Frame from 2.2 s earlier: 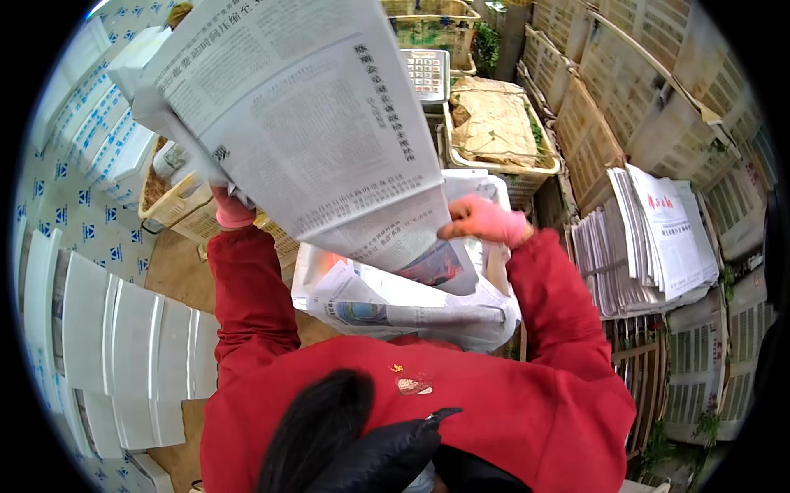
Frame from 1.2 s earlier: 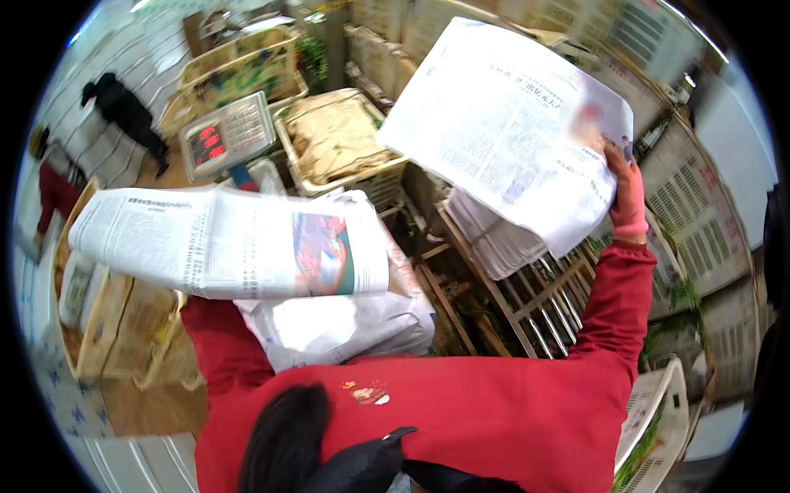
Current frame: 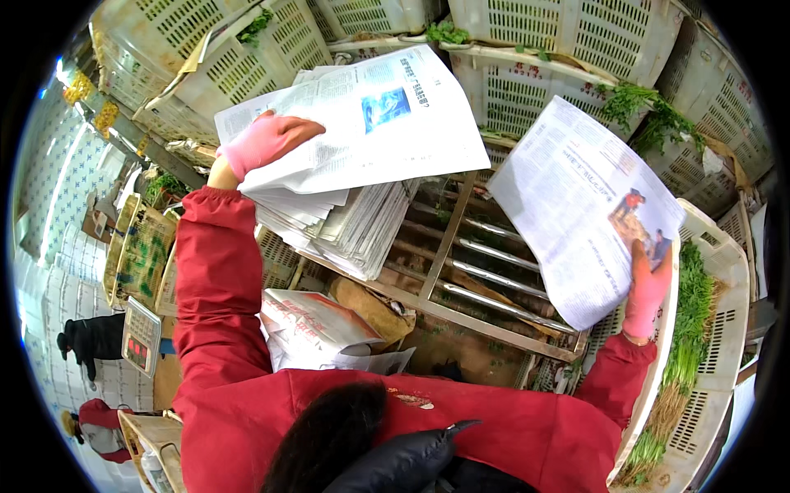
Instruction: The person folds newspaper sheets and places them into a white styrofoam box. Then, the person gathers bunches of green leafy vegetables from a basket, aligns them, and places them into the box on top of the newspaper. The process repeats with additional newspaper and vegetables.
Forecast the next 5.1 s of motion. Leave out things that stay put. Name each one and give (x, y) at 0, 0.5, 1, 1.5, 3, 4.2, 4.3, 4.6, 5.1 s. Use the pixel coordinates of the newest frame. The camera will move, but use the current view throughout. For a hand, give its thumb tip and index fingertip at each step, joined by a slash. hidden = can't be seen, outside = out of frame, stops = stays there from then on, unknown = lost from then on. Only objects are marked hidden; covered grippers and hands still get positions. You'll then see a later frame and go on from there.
large newspaper sheet with blue picture: (352, 126) (335, 112) (305, 139) stops
newspaper sheet with landscape photo and red headline: (586, 207) (499, 252) (504, 259) (503, 265) (267, 412) (211, 388) (210, 382) (222, 397) (217, 409)
left hand: (310, 133)/(315, 129) (340, 116)/(334, 97) (442, 356)/(455, 327) (380, 408)/(389, 387) (289, 446)/(249, 423) (221, 387)/(224, 369) (222, 385)/(224, 369) (266, 402)/(245, 386) (197, 444)/(196, 423)
right hand: (642, 242)/(655, 225) (477, 299)/(465, 284) (544, 280)/(572, 263) (549, 271)/(565, 260) (254, 363)/(253, 365) (261, 429)/(236, 404) (260, 413)/(243, 394) (244, 394)/(249, 383) (250, 275)/(254, 250)

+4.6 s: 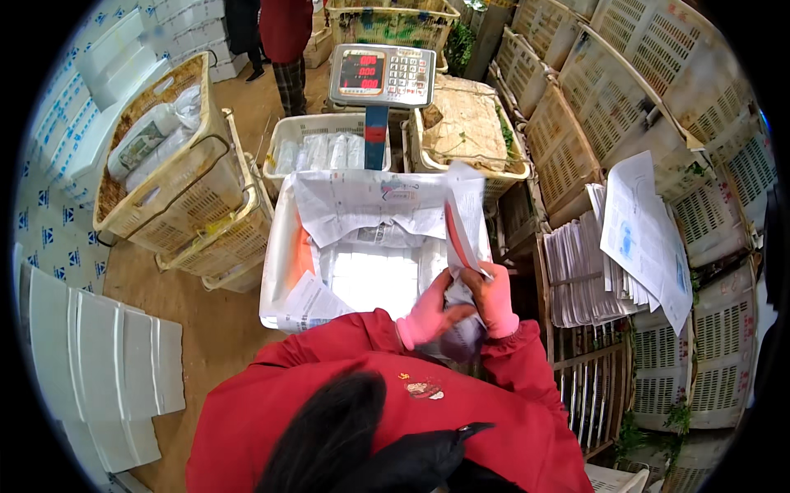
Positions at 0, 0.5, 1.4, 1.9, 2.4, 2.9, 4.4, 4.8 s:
newspaper sheet with landscape photo and red headline: (462, 253) (402, 231) (414, 213) (390, 245) (380, 244) (373, 267) (407, 263) (407, 263)
left hand: (464, 299)/(455, 260) (303, 204)/(337, 192) (322, 237)/(339, 227) (202, 209)/(208, 200) (361, 298)/(363, 266) (365, 283)/(354, 262) (418, 160)/(423, 138) (441, 114)/(425, 79)
right hand: (462, 270)/(466, 267) (548, 222)/(559, 214) (492, 186)/(474, 191) (519, 239)/(531, 240) (398, 282)/(402, 272) (389, 269)/(398, 260) (490, 344)/(489, 338) (473, 399)/(470, 395)

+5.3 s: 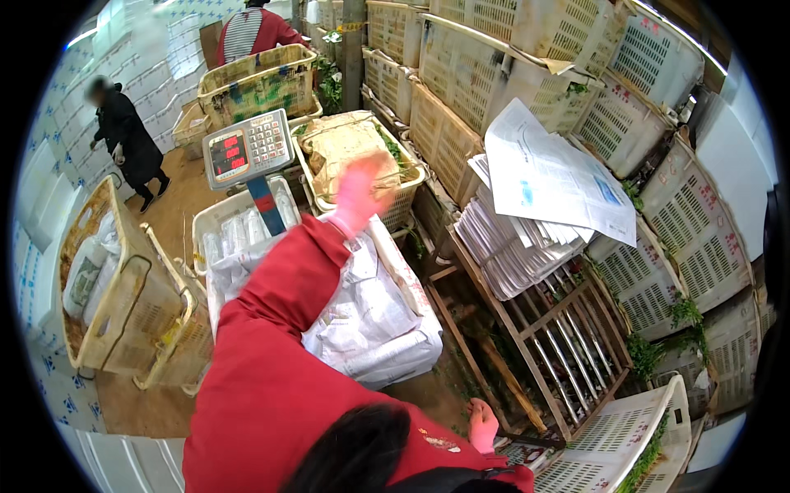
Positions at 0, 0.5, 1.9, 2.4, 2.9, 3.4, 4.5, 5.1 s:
bunch of cilantro: hidden hidden hidden (651, 439) (651, 439) (651, 439) (646, 429) (628, 452)
left hand: (397, 190)/(392, 160) (461, 292)/(456, 257) (454, 308)/(471, 285) (513, 405)/(537, 394) (604, 415)/(620, 411) (691, 414)/(693, 414) (678, 438)/(673, 440) (647, 469)/(648, 454)
right hand: (478, 406)/(475, 402) (491, 408)/(486, 405) (481, 399)/(480, 397) (649, 485)/(649, 486) (648, 474)/(638, 481) (647, 462)/(639, 473) (648, 442)/(644, 441) (647, 462)/(630, 467)

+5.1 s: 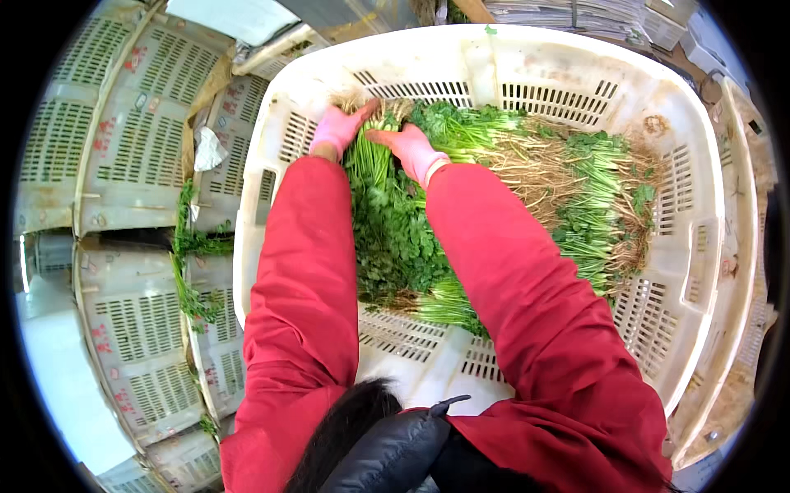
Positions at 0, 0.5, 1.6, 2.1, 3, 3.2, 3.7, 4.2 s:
bunch of cilantro: (380, 179) (315, 243) (327, 260) (234, 348) (376, 413) (386, 395) (369, 416) (363, 435)
left hand: (375, 109)/(354, 118) (307, 211)/(295, 198) (299, 215)/(287, 197) (156, 455)/(143, 431) (317, 448)/(309, 442) (376, 448)/(360, 441) (378, 432)/(366, 434) (367, 381)/(369, 369)
right hand: (369, 136)/(394, 139) (300, 272)/(305, 205) (303, 210)/(287, 201) (360, 177)/(336, 174) (358, 351)/(366, 331) (370, 347)/(371, 327) (357, 382)/(346, 367) (264, 415)/(266, 411)

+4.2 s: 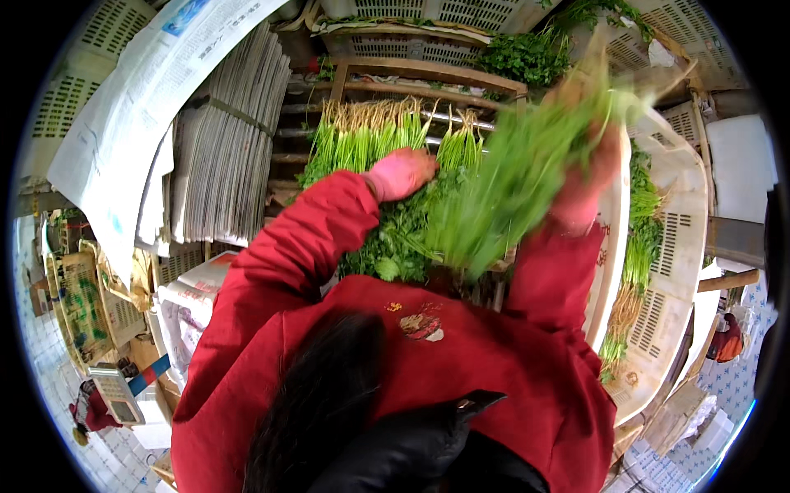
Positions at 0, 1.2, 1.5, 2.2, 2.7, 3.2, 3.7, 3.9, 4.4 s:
bunch of cilantro: (389, 191) (374, 186) (370, 180) (395, 185) (388, 181) (389, 195) (392, 180) (524, 57) (493, 43)
left hand: (431, 169)/(435, 165) (398, 238)/(403, 209) (393, 232)/(387, 194) (380, 157)/(329, 124) (379, 169)/(359, 131) (404, 202)/(378, 155) (305, 199)/(295, 166) (338, 224)/(331, 191) (345, 222)/(342, 198)
right hand: (581, 125)/(557, 109) (431, 192)/(450, 154) (386, 167)/(391, 144) (424, 117)/(438, 134) (372, 140)/(372, 120) (380, 165)/(393, 144) (453, 89)/(451, 83) (525, 64)/(529, 67) outside

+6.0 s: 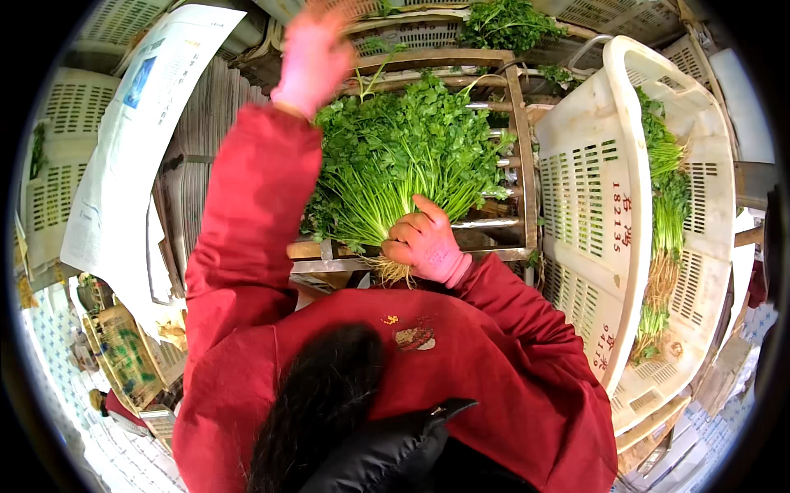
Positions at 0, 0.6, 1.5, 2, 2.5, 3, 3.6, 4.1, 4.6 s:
bunch of cilantro: (405, 173) (392, 171) (367, 175) (401, 188) (394, 189) (417, 176) (396, 204) (285, 424) (291, 375)
left hand: (355, 45)/(376, 13) outside (346, 200)/(378, 158) (381, 158)/(355, 127) (338, 148)/(346, 139) (395, 150)/(351, 129) (397, 322)/(319, 214) (277, 430)/(262, 408) (289, 371)/(265, 375)
right hand: (399, 250)/(393, 248) (395, 255)/(388, 250) (387, 172)/(388, 153) (389, 91)/(405, 82) (370, 136)/(373, 128) (458, 106)/(451, 89) (416, 223)/(410, 189) (292, 417)/(287, 412) (316, 368)/(320, 360)

